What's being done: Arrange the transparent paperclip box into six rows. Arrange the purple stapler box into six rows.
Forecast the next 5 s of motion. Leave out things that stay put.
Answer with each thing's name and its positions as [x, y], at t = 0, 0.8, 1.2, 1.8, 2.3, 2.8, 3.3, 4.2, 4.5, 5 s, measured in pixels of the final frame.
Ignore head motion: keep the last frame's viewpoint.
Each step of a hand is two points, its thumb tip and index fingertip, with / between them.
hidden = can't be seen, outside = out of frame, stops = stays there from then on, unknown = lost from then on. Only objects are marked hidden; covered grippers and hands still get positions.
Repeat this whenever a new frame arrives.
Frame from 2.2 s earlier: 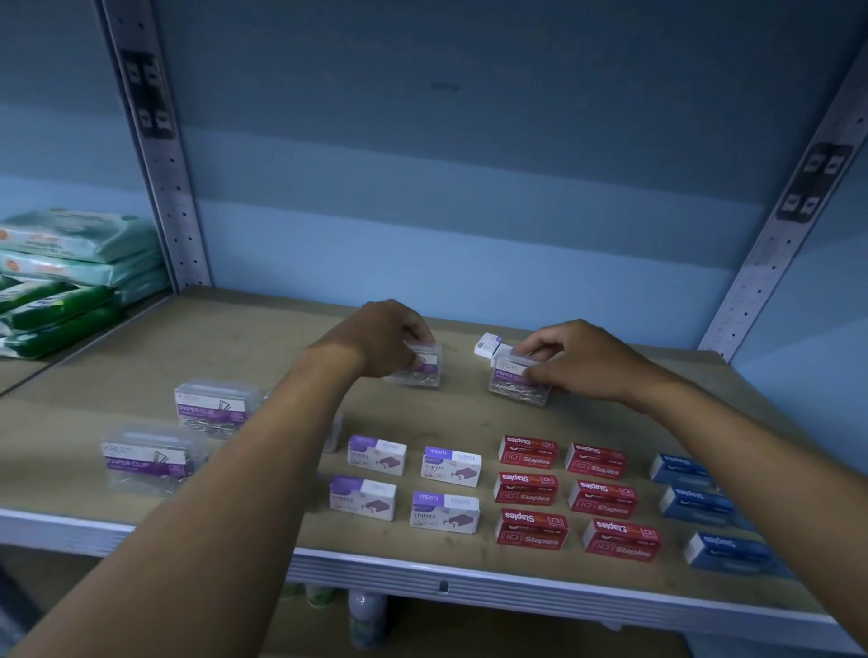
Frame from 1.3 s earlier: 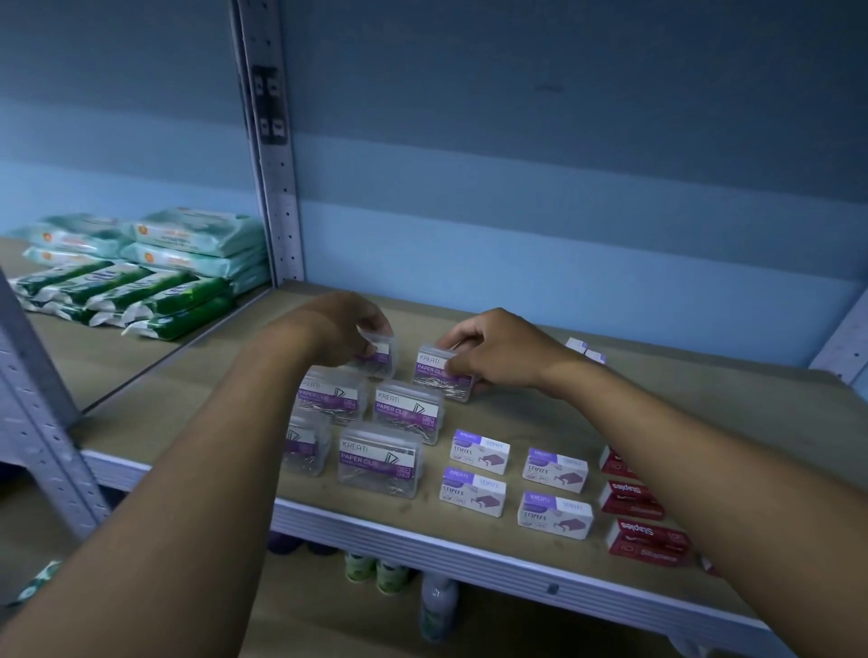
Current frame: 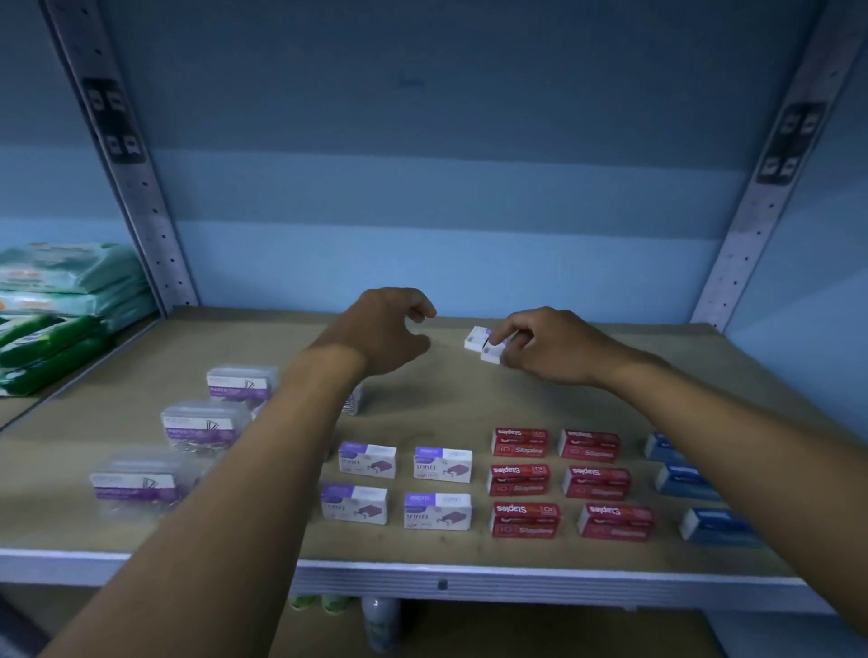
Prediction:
purple and white staple box: [477, 339] [477, 339] [479, 337] [463, 343] [446, 371] [453, 383] [453, 383] [431, 378] [403, 395] [381, 422]
purple and white staple box: [495, 351] [495, 347] [494, 349] [523, 349] [507, 370] [512, 380] [512, 380] [488, 376] [464, 391] [443, 424]
left hand: [424, 337]/[431, 316] [468, 346]/[471, 313] [477, 348]/[484, 330] [490, 345]/[448, 334] [477, 370]/[431, 365] [498, 374]/[447, 366] [464, 379]/[469, 351] [421, 366]/[441, 361] [395, 383]/[414, 376] [379, 415]/[393, 404]
right hand: [506, 350]/[490, 345] [491, 360]/[492, 337] [490, 363]/[492, 344] [520, 341]/[515, 339] [512, 368]/[500, 350] [520, 356]/[507, 339] [523, 372]/[505, 350] [505, 363]/[485, 360] [479, 378]/[460, 378] [458, 407]/[434, 409]

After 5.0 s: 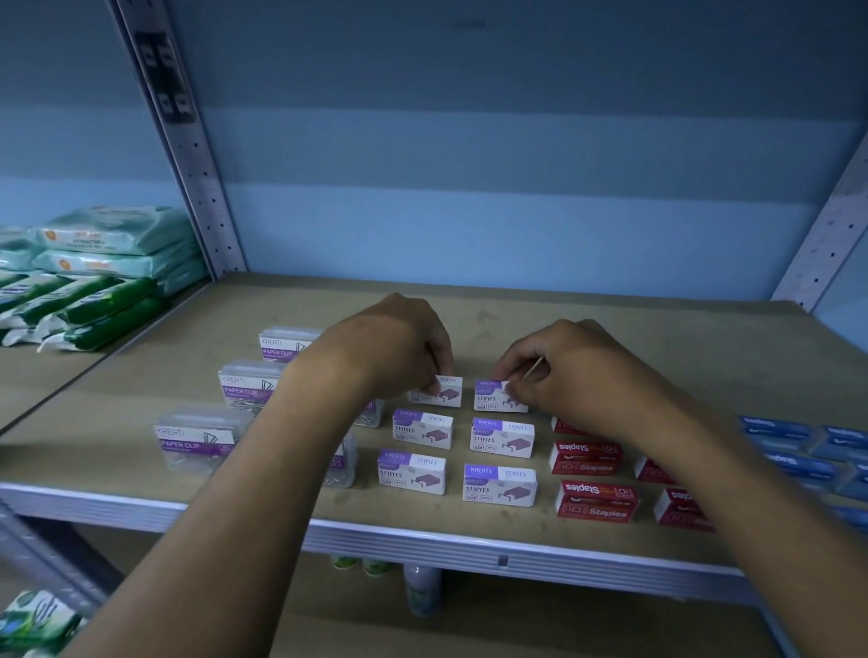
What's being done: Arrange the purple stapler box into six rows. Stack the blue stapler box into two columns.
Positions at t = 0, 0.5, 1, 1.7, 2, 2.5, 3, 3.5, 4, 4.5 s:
purple and white staple box: [437, 391] [440, 398] [453, 400] stops
blue staple box: [809, 524] [809, 524] [809, 524] [809, 524] [832, 526] [849, 526] [855, 526] [848, 527] stops
blue staple box: [850, 518] [850, 518] [850, 518] [850, 518] outside outside outside outside stops
blue staple box: [763, 473] [763, 473] [763, 473] [763, 473] [763, 473] [763, 473] [763, 473] [763, 473] [767, 465] [799, 465]
blue staple box: [854, 479] [854, 479] [854, 479] [854, 479] [854, 479] [854, 479] [854, 479] [854, 479] outside outside
left hand: [433, 384]/[447, 373] [438, 390]/[452, 379] [557, 367]/[562, 353] outside outside outside outside [823, 459]/[834, 428] [785, 462]/[816, 451] [826, 466]/[852, 448]
right hand: [517, 379]/[491, 380] [514, 388]/[493, 387] [597, 379]/[573, 366] outside outside outside outside outside outside/[855, 455] outside

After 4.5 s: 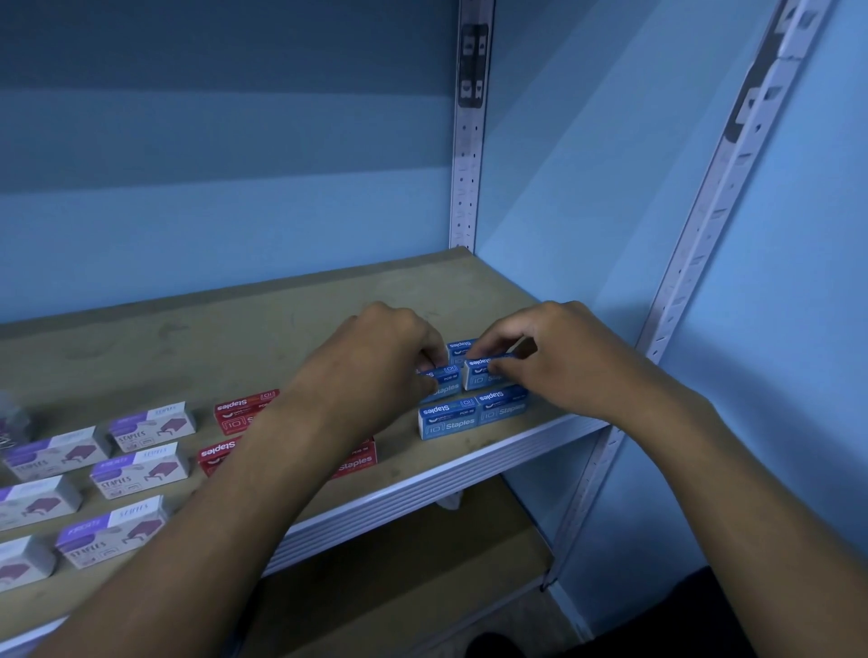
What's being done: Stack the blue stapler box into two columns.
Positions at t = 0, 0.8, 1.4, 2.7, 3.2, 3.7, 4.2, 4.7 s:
blue staple box: [442, 380] [451, 391] [452, 400] [444, 404] stops
blue staple box: [484, 372] [492, 386] stops
blue staple box: hidden hidden hidden [420, 363] [425, 360] [435, 370] [442, 381] [444, 393]
blue staple box: [462, 350] [462, 350] [462, 350] [469, 353] [476, 350] [479, 358] [486, 372] [489, 382]
left hand: [432, 378]/[449, 357] [445, 392]/[458, 376] [467, 423]/[459, 388] [411, 365]/[419, 352] [420, 358]/[425, 343] [430, 372]/[435, 357] [439, 377]/[444, 368] [464, 375]/[454, 378]
right hand: [487, 364]/[468, 357] [490, 378]/[469, 377] [494, 418]/[468, 382] [481, 352]/[460, 339] [488, 346]/[473, 337] [487, 351]/[471, 344] [494, 367]/[474, 361] [489, 366]/[470, 363]

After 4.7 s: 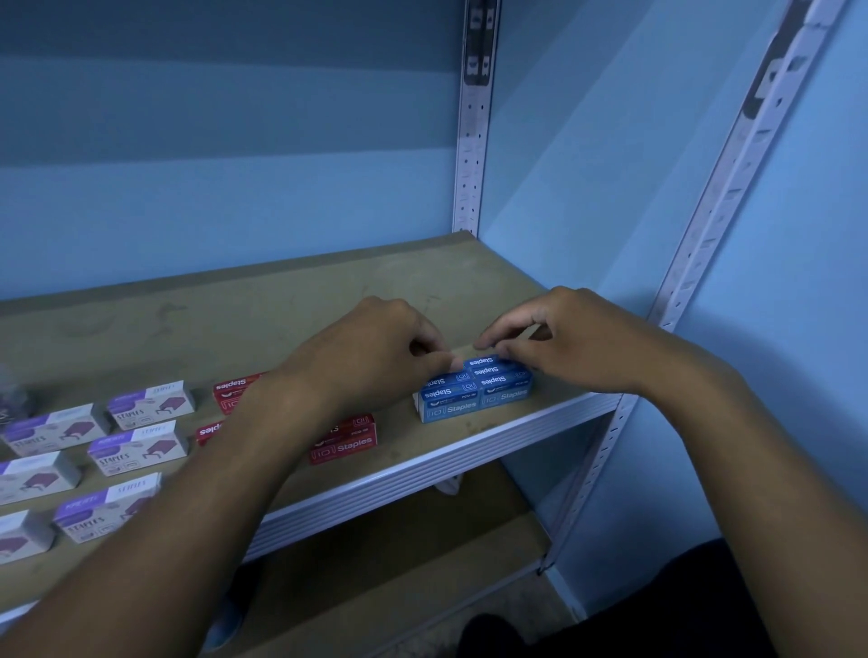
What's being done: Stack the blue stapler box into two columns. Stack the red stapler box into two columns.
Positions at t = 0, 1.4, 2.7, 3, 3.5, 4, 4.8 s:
blue staple box: [445, 376] [422, 381] hidden hidden hidden hidden hidden
red staple box: [343, 440] [343, 440] [264, 466] stops
red staple box: [208, 434] [208, 434] hidden hidden [242, 431] [247, 422] [266, 439]
left hand: [466, 358]/[456, 361] [339, 377]/[318, 374] [266, 455]/[276, 436] [273, 452]/[269, 430] [252, 412]/[262, 387] [253, 404]/[269, 390] [275, 422]/[291, 405]
right hand: [492, 349]/[472, 346] [380, 365]/[364, 346] [313, 442]/[296, 434] [301, 435]/[295, 425] [308, 402]/[290, 391] [315, 389]/[290, 379] [313, 410]/[291, 407]

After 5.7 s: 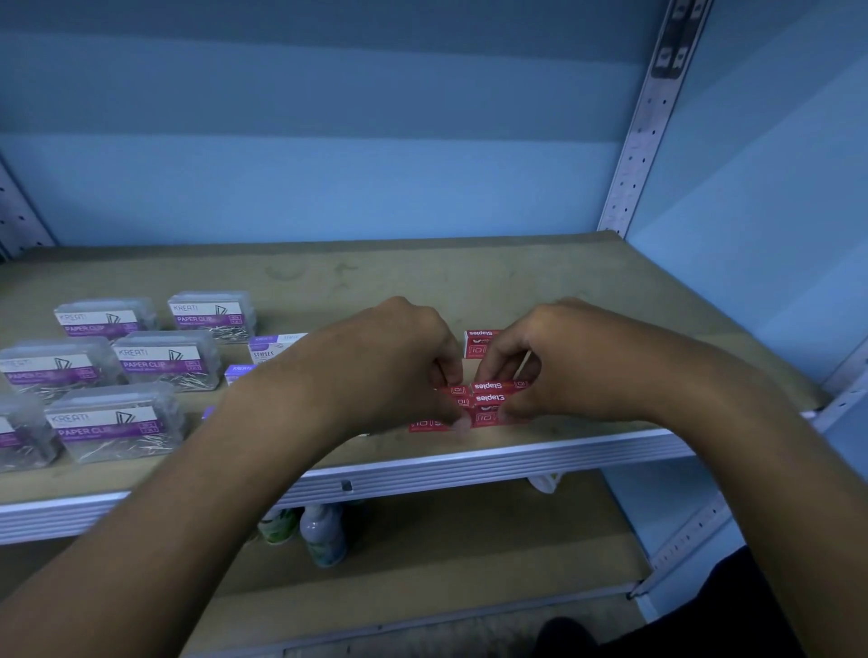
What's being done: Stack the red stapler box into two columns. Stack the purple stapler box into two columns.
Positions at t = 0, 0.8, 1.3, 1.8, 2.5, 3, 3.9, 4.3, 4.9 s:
red staple box: [435, 347] [435, 347] [435, 347] [434, 345] [447, 362] [449, 376] [451, 379] [455, 378] [440, 385]
red staple box: [481, 343] [481, 343] [481, 343] [487, 342] [494, 360] [490, 377] [496, 382] [496, 381] hidden
left hand: [471, 414]/[463, 382] [478, 406]/[469, 371] [429, 347]/[445, 328] [426, 327]/[447, 324] [446, 343]/[463, 339] [444, 356]/[466, 359] [460, 426]/[468, 367] [461, 420]/[465, 370] [429, 381]/[428, 354]
right hand: [490, 415]/[471, 383] [486, 400]/[471, 366] [488, 337]/[473, 310] [492, 331]/[469, 328] [488, 353]/[474, 346] [480, 366]/[470, 362] [490, 427]/[461, 375] [490, 422]/[460, 371] [429, 398]/[423, 353]

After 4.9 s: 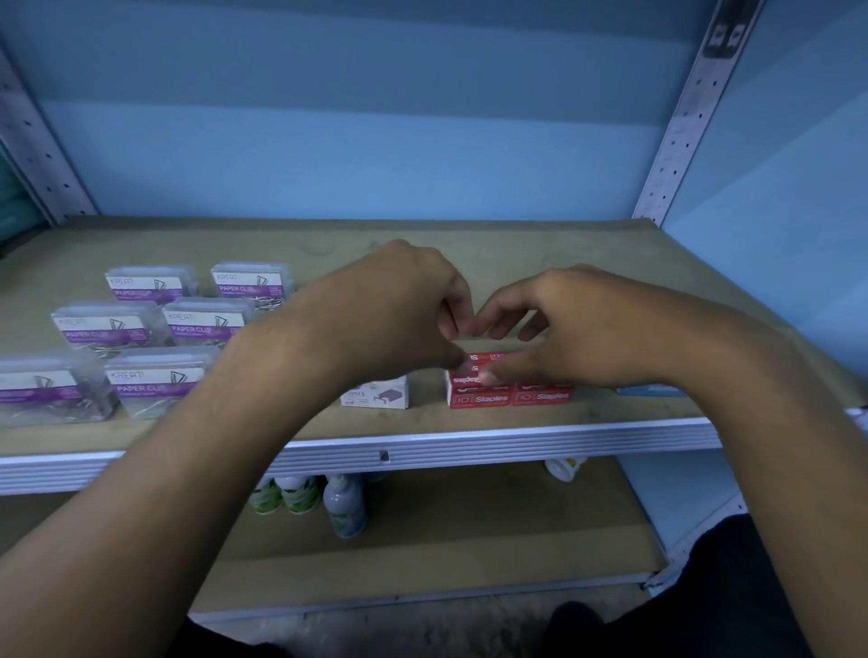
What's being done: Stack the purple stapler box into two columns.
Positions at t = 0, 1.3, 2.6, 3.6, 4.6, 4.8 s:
purple and white staple box: hidden [353, 320] [353, 320] [353, 320] [377, 319] [378, 320]
purple and white staple box: hidden [304, 353] [303, 369] [319, 369] stops
purple and white staple box: hidden [378, 350] [378, 366] [377, 367] [390, 369] [390, 369]
purple and white staple box: [267, 382] [267, 382] [288, 395] [312, 393] [320, 391] [320, 391]
left hand: [471, 358]/[470, 332] [315, 338]/[334, 325] [312, 400]/[333, 356] [340, 394]/[343, 351] [307, 306]/[347, 300] [308, 307]/[347, 302]
right hand: [472, 373]/[464, 330] [385, 335]/[364, 335] [361, 405]/[362, 370] [358, 398]/[357, 369] [381, 317]/[359, 308] [381, 316]/[362, 307]

